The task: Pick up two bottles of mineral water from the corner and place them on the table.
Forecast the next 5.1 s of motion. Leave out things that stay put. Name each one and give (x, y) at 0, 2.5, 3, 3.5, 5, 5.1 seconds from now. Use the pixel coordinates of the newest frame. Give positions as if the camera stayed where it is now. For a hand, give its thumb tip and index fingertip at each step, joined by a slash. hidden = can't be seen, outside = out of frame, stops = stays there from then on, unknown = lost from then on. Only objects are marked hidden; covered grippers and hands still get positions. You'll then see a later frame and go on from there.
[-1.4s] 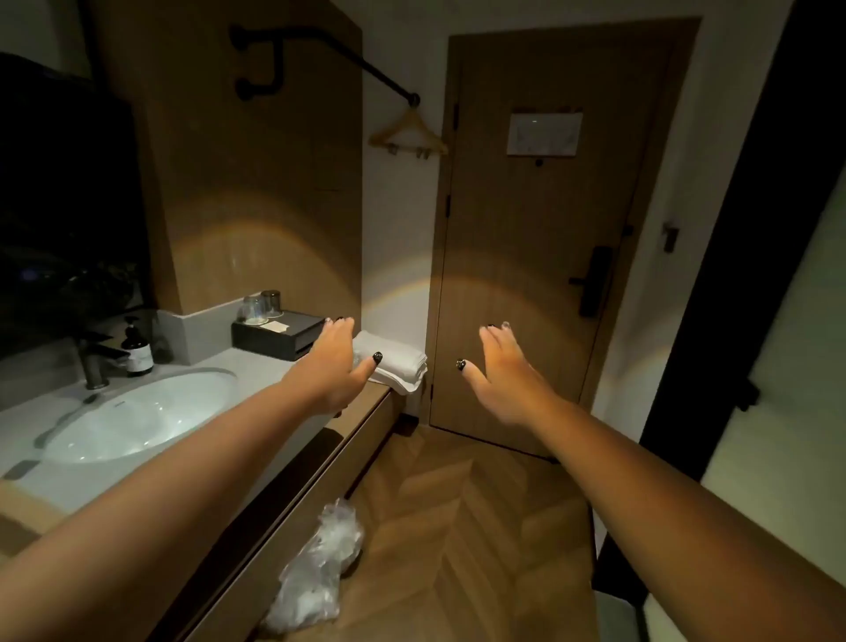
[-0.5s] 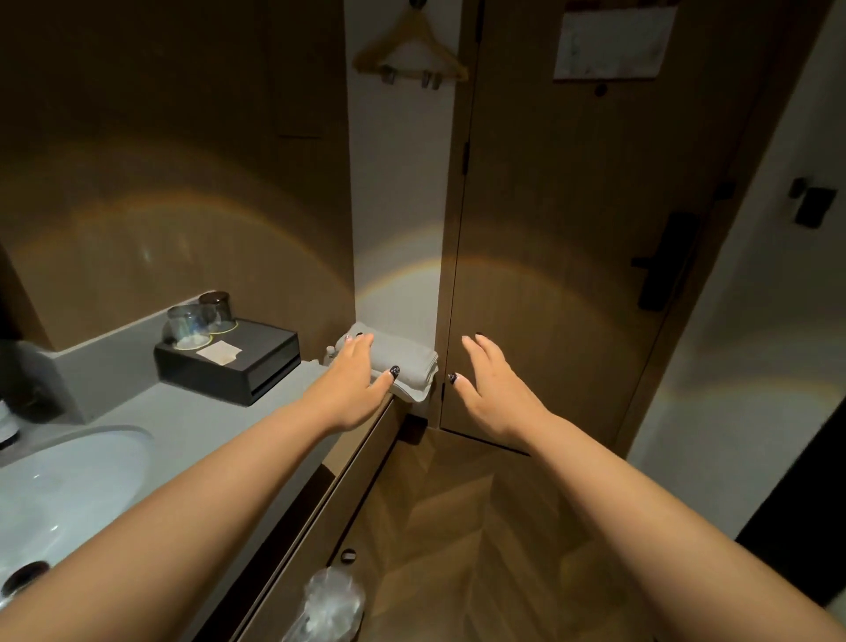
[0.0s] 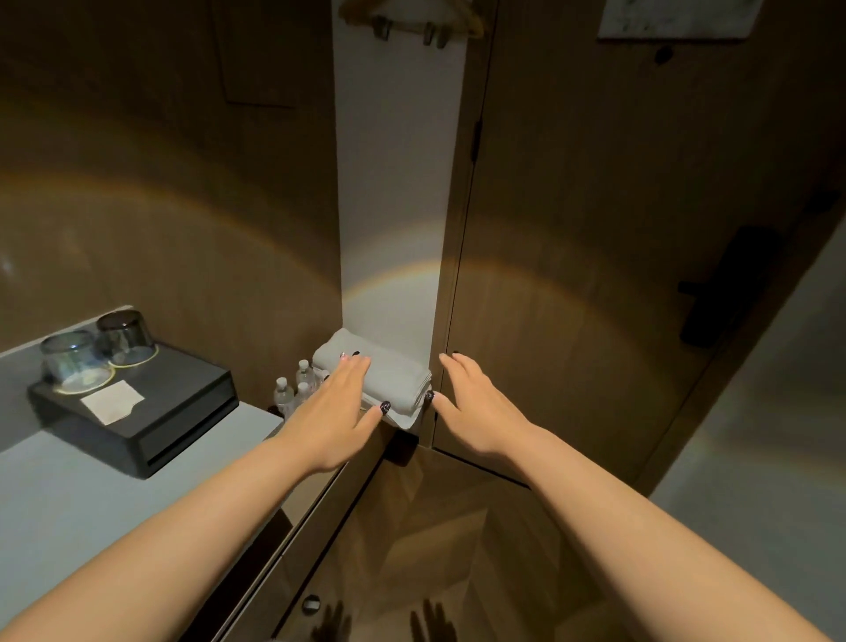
clear water bottle with white cap and red-lettered label: hidden (304, 383) (286, 360) (295, 375) (317, 312) (320, 301)
clear water bottle with white cap and red-lettered label: (304, 397) (304, 397) (304, 397) (304, 397) (320, 279) (322, 266)
left hand: (382, 397)/(367, 349) (298, 382)/(290, 383) (270, 337)/(267, 342) (261, 373)/(274, 372) (299, 303)/(300, 303) (301, 290)/(303, 293)
right hand: (433, 388)/(443, 347) (333, 366)/(325, 353) (299, 378)/(288, 375) (311, 377)/(296, 374) (316, 252)/(319, 252) (318, 234)/(319, 240)

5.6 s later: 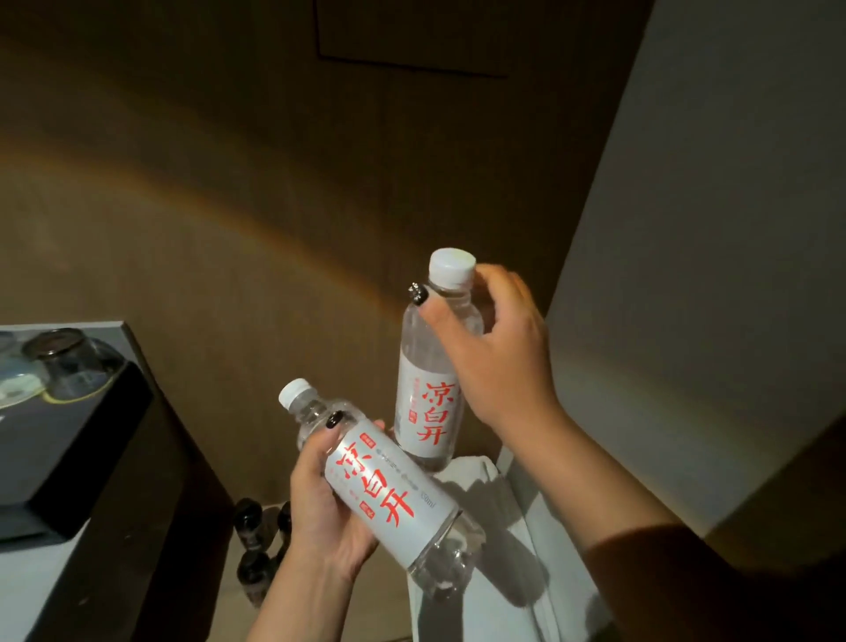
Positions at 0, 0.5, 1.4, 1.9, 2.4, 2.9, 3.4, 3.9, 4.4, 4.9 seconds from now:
clear water bottle with white cap and red-lettered label: (383, 490) (321, 633) hidden hidden hidden hidden hidden hidden outside outside
clear water bottle with white cap and red-lettered label: (435, 368) (430, 474) outside hidden hidden hidden hidden hidden outside outside
left hand: (354, 420)/(376, 426) (320, 532)/(319, 528) unknown
right hand: (422, 295)/(448, 275) (393, 443)/(415, 433) outside unknown

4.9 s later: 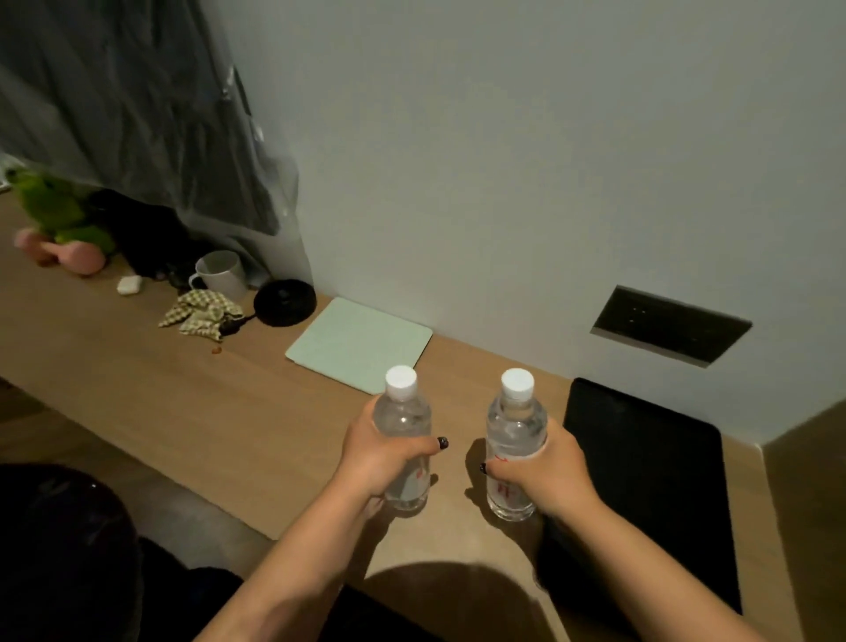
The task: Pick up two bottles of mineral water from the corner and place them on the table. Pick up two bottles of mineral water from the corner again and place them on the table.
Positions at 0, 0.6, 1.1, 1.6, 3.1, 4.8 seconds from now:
clear water bottle with white cap and red-lettered label: (403, 443) (421, 337) (458, 326) (449, 321) hidden hidden
clear water bottle with white cap and red-lettered label: (514, 447) (470, 381) (483, 371) (481, 370) hidden hidden
left hand: (439, 445)/(411, 402) (438, 352)/(432, 328) (462, 349)/(466, 322) (466, 322)/(476, 292) unknown
right hand: (481, 465)/(506, 414) (438, 390)/(474, 364) (451, 376)/(489, 360) (456, 377)/(503, 358) unknown

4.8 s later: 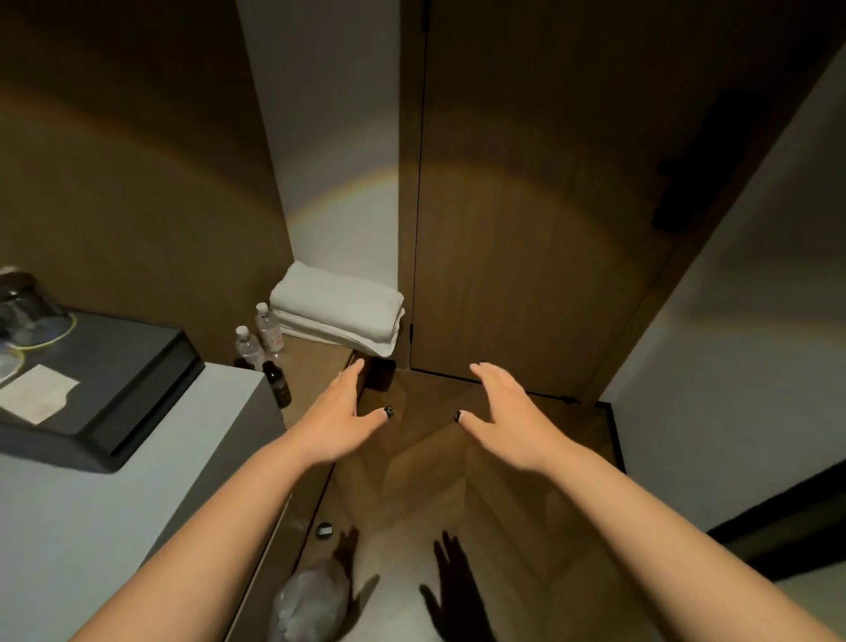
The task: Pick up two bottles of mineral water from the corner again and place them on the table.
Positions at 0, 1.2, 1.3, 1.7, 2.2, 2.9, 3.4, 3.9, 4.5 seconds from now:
clear water bottle with white cap and red-lettered label: (249, 348) (249, 348) (249, 348) (249, 348) (253, 348) (256, 336) (278, 335) (317, 323) (312, 307)
right hand: (453, 406)/(470, 355) (306, 262)/(303, 250) (302, 256)/(299, 250) (283, 276)/(278, 268) (291, 320)/(285, 318) (260, 321)/(253, 319) (281, 330)/(276, 319) (304, 322)/(309, 317) (294, 298)/(300, 304)

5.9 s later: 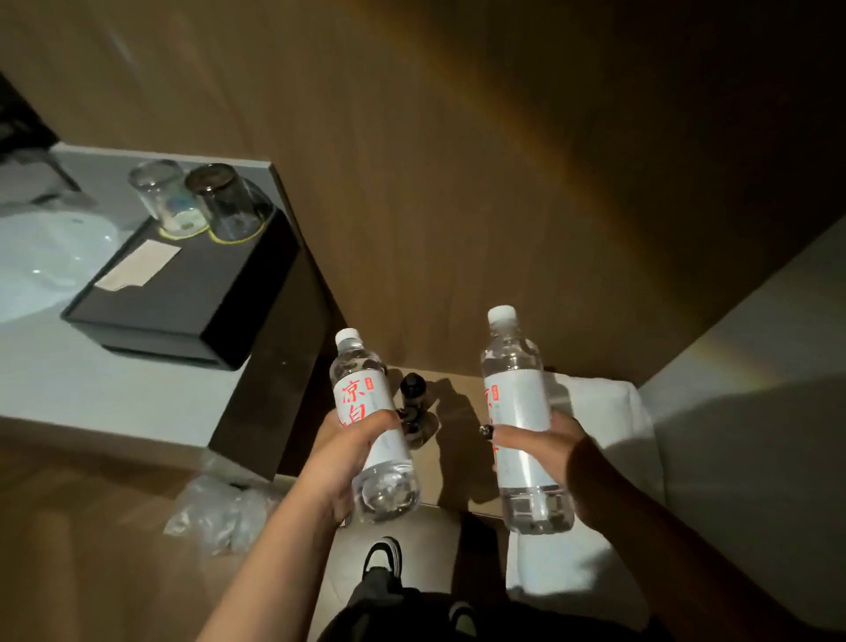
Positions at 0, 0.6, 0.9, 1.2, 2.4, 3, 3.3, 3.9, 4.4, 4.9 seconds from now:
clear water bottle with white cap and red-lettered label: (524, 424) (405, 444) (326, 470) (255, 493) outside outside outside outside outside outside
clear water bottle with white cap and red-lettered label: (371, 426) (230, 554) outside outside outside outside outside outside outside outside
left hand: (401, 426)/(382, 411) (286, 535)/(234, 508) (118, 625)/(64, 609) outside outside outside outside outside outside outside
right hand: (487, 435)/(497, 418) (339, 546)/(365, 471) (176, 605)/(220, 532) outside/(48, 599) outside outside outside outside outside outside

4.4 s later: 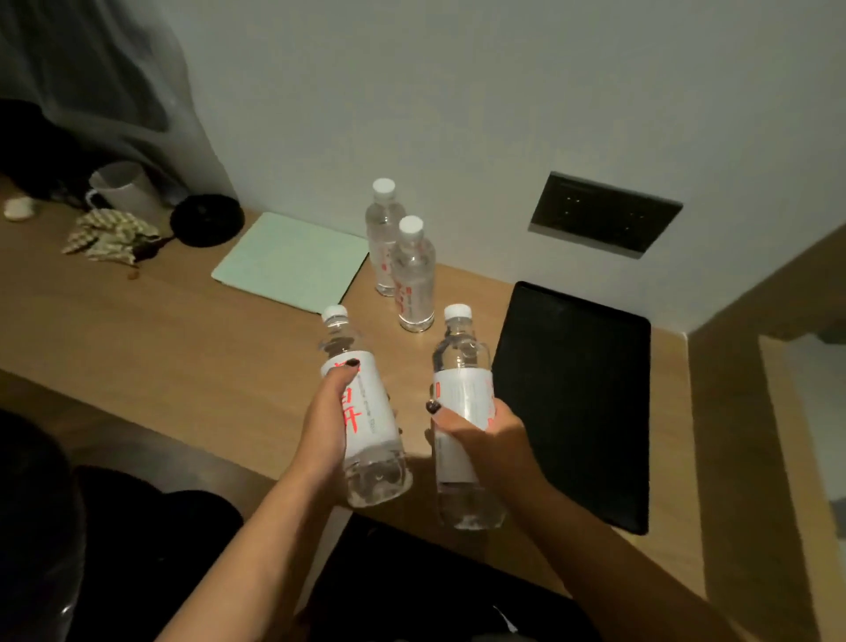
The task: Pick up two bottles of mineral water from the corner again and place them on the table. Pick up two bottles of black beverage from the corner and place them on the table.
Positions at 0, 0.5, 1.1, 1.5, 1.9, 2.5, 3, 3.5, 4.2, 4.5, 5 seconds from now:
clear water bottle with white cap and red-lettered label: (465, 421) (461, 360) (475, 364) (469, 359) (461, 348) (426, 305) (426, 305) hidden hidden hidden hidden
clear water bottle with white cap and red-lettered label: (362, 410) (341, 298) (348, 306) (353, 299) (333, 282) (357, 325) hidden hidden hidden hidden hidden
left hand: (364, 366)/(382, 388) (372, 306)/(333, 279) (371, 329)/(344, 287) (372, 330)/(357, 281) (367, 254)/(369, 196) (665, 402)/(701, 294) outside outside unknown
right hand: (424, 413)/(451, 395) (406, 340)/(453, 329) (410, 341)/(455, 311) (406, 342)/(454, 312) (420, 331)/(466, 299) (671, 482)/(775, 413) outside unknown

